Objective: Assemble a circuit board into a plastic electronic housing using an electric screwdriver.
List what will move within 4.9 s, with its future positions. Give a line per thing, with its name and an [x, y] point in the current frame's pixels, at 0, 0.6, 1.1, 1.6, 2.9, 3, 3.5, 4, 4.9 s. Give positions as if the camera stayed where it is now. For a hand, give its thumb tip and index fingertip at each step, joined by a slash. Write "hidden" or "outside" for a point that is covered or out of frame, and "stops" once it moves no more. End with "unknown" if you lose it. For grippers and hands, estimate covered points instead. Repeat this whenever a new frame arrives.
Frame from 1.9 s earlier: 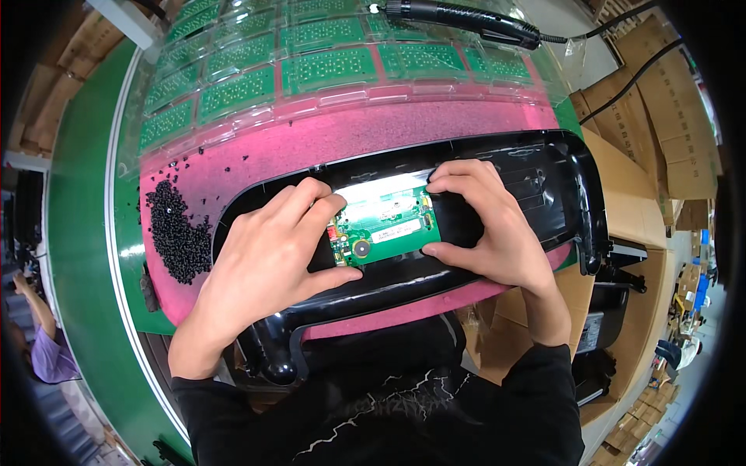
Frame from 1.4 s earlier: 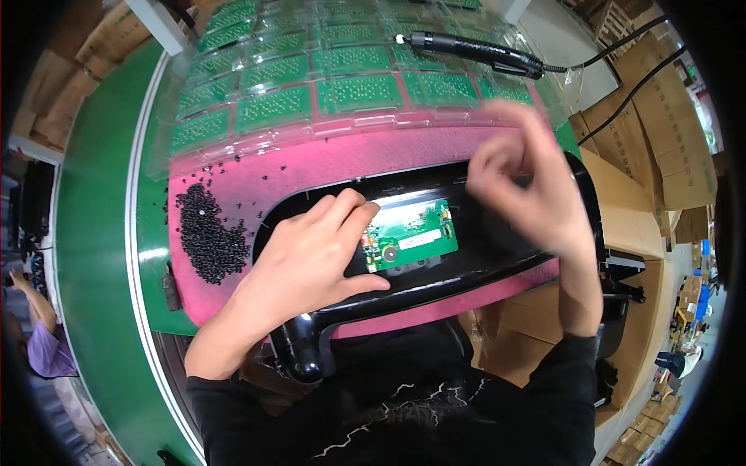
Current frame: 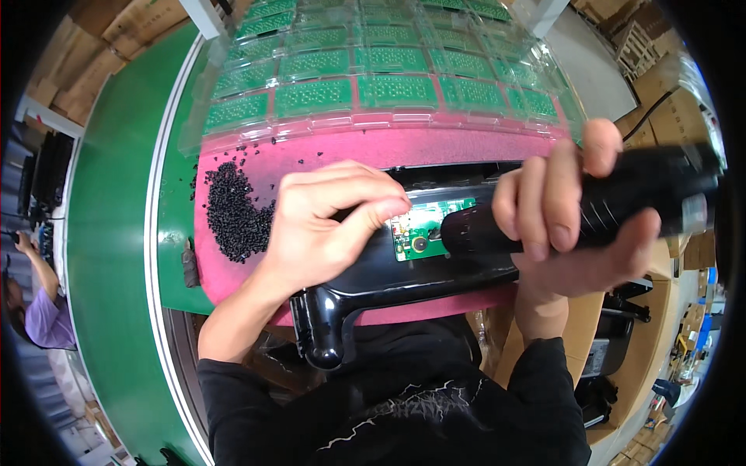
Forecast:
black electric screwdriver: [577, 210] [576, 234] [575, 230] [579, 178] [551, 199] [547, 195] [534, 169] [526, 144] [552, 210]
left hand: [395, 206]/[402, 201] [415, 234]/[417, 220] [416, 232]/[415, 218] [413, 250]/[406, 236] [414, 230]/[413, 209] [408, 226]/[411, 208] [393, 182]/[380, 189] [393, 192]/[390, 182] [410, 221]/[407, 211]
right hand: [667, 227]/[593, 152] [670, 297]/[647, 203] [668, 290]/[639, 191] [586, 177]/[556, 144] [675, 198]/[611, 125] [669, 200]/[588, 121] [494, 181]/[467, 140] [434, 183]/[431, 138] [605, 228]/[545, 162]

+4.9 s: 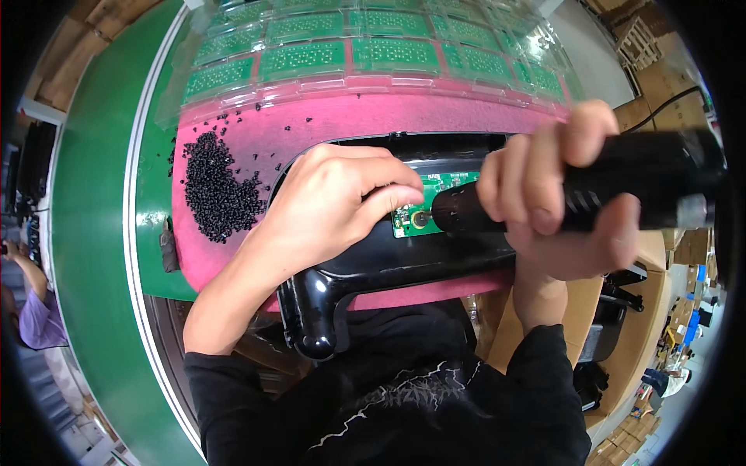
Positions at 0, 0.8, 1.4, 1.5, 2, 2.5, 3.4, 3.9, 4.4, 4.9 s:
black plastic housing: [450, 211] [450, 211] [450, 211] [450, 211] [450, 211] [458, 212] [81, 47] [42, 155] [38, 261] [56, 341]
green circuit board: [436, 205] [436, 205] [436, 205] [436, 205] [436, 205] [436, 205] [98, 177] [74, 238] [62, 296] [60, 345]
black electric screwdriver: [571, 189] [534, 218] [595, 251] [607, 253] [611, 201] [582, 143] [492, 37] stops
black plastic housing: hidden hidden hidden hidden hidden hidden [620, 302] [587, 289] [647, 282] [520, 231]
left hand: [409, 194]/[405, 183] [407, 197]/[396, 180] [419, 227]/[422, 205] [426, 241]/[434, 196] [384, 242]/[411, 176] [387, 190]/[395, 115] [80, 268]/[77, 254] [57, 291]/[63, 262] [76, 271]/[70, 263] [453, 202]/[458, 130]
right hand: [647, 215]/[578, 133] [504, 283]/[481, 182] [682, 338]/[673, 224] [681, 347]/[674, 233] [622, 216]/[588, 164] [624, 121]/[572, 104] [676, 240]/[686, 238] [598, 281]/[598, 287] [680, 309]/[667, 307] [516, 297]/[531, 292]

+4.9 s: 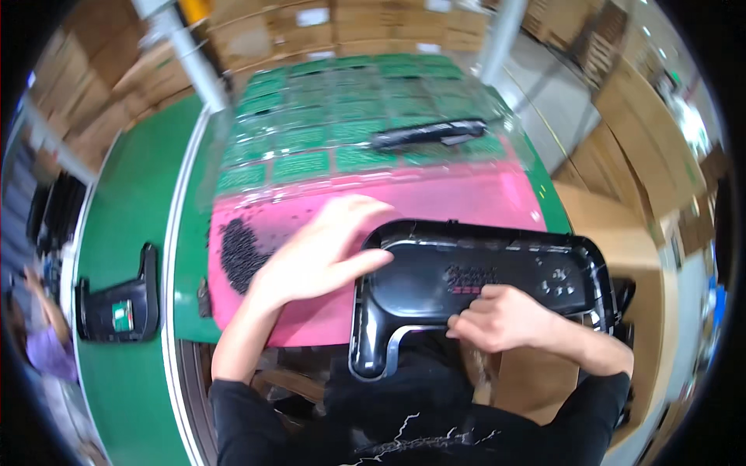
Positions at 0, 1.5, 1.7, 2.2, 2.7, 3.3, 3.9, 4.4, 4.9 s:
black plastic housing: [478, 283] [432, 284] [432, 284] [429, 286] [427, 285] [413, 278] stops
green circuit board: hidden [405, 75] [405, 75] [410, 75] [413, 76] [362, 65] [413, 267] [399, 289] [393, 273]
left hand: [379, 256]/[382, 210] [373, 251]/[370, 238] [375, 254]/[371, 238] [373, 253]/[367, 240] [370, 251]/[366, 239] [363, 227]/[343, 178] [374, 293]/[383, 236] [357, 310]/[371, 267] [357, 302]/[359, 254]
right hand: [460, 331]/[471, 325] [423, 84]/[403, 61] [420, 83]/[396, 61] [419, 84]/[400, 61] [430, 82]/[410, 59] [362, 83]/[375, 22] [452, 259]/[456, 249] [440, 321]/[430, 271] [434, 291]/[428, 249]

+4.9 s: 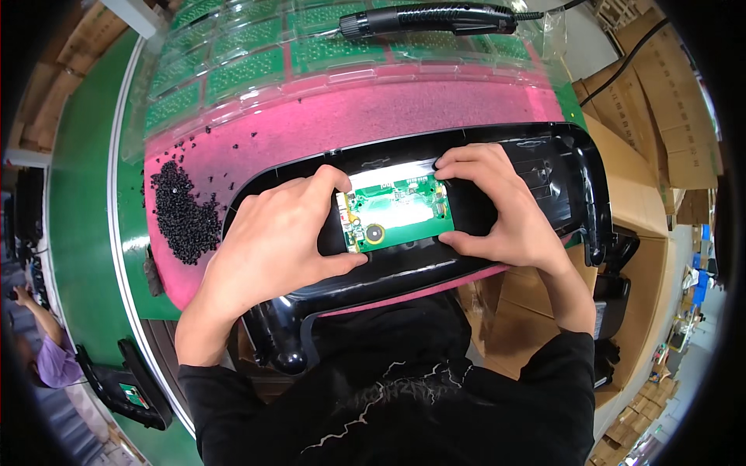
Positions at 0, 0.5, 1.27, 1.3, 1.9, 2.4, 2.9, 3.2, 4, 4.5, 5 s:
black electric screwdriver: [428, 19] [428, 19] [428, 19] [428, 19] outside [533, 152] [553, 223] [535, 237] [559, 167] [554, 135] [541, 134]
bunch of small black screws: hidden hidden hidden hidden hidden [346, 212] [342, 205] [356, 211] [324, 186] [340, 200] [356, 213]
left hand: [346, 257]/[342, 188] [347, 259]/[343, 188] [225, 191]/[210, 169] [221, 202]/[207, 179] [220, 189]/[218, 175] [334, 220]/[335, 196] [340, 212]/[338, 197] [349, 233]/[343, 207] [327, 193]/[323, 183] [343, 223]/[351, 212] [339, 217]/[346, 208]
right hand: [452, 233]/[445, 175] [451, 233]/[444, 176] [469, 129]/[467, 54] [460, 96]/[458, 34] outside unknown

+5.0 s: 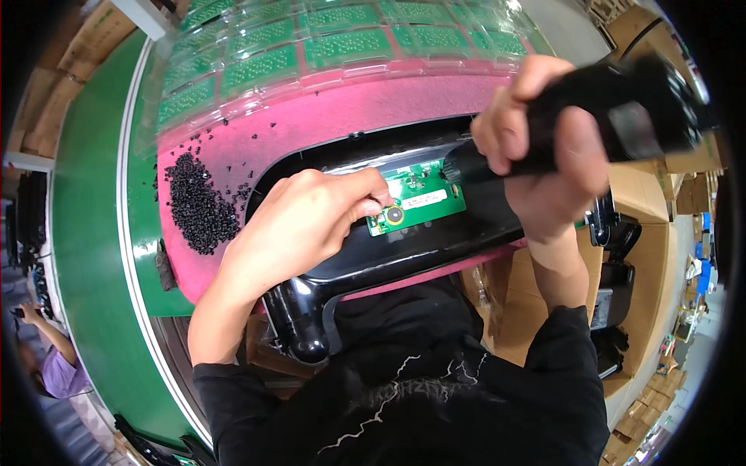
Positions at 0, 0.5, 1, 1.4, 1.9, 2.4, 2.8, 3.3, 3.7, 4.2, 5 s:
black electric screwdriver: [571, 122] [563, 212] [552, 196] [468, 136] [399, 135] [514, 192] [531, 183] [493, 191] [392, 245] [458, 235] [613, 202]
bunch of small black screws: [395, 199] [410, 211] [398, 200] [397, 200] [397, 201] [397, 201] [386, 184] hidden hidden hidden [398, 189]
left hand: [370, 207]/[377, 197] [392, 215]/[391, 196] [377, 183]/[369, 175] [359, 160]/[342, 165] [351, 169]/[343, 167] [388, 202]/[385, 189] [386, 195]/[378, 171] [332, 127]/[334, 121] [351, 146]/[359, 132] [367, 196]/[382, 176] [382, 197]/[374, 187]
right hand: [605, 130]/[519, 79] [711, 284]/[671, 166] [700, 244]/[623, 128] [575, 123]/[452, 87] [495, 143]/[395, 92] unknown

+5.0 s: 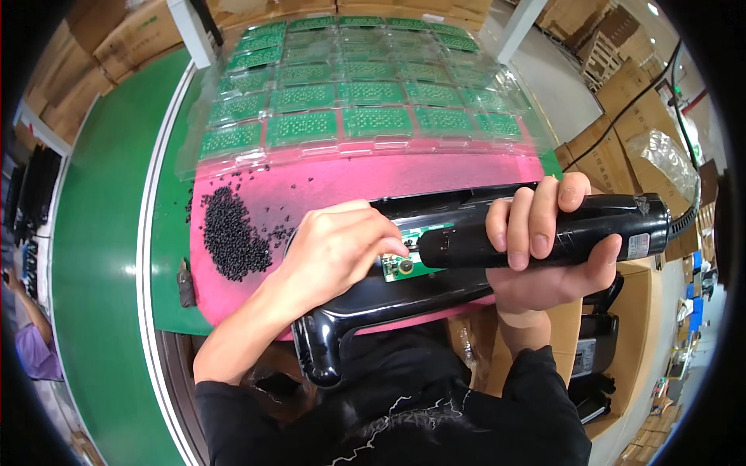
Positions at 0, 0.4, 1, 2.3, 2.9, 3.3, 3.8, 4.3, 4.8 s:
black electric screwdriver: [542, 235] [556, 248] [566, 249] [586, 264] [577, 267] [577, 246] [563, 222] [555, 209] [531, 167]
bunch of small black screws: [410, 245] [408, 260] [408, 258] [443, 250] [420, 257] hidden hidden hidden hidden
left hand: [397, 250]/[393, 241] [397, 261]/[403, 246] [402, 265]/[406, 243] [403, 257]/[409, 241] [406, 265]/[413, 250] [399, 261]/[408, 224] [388, 275]/[395, 238] [395, 261]/[396, 236] [350, 222]/[347, 205]
right hand: [628, 247]/[567, 198] [630, 278]/[565, 221] [632, 281]/[566, 221] [667, 301]/[629, 239] [656, 306]/[614, 239] [631, 266]/[575, 214] [560, 231]/[532, 198] [537, 220]/[514, 194] [605, 188]/[614, 143]

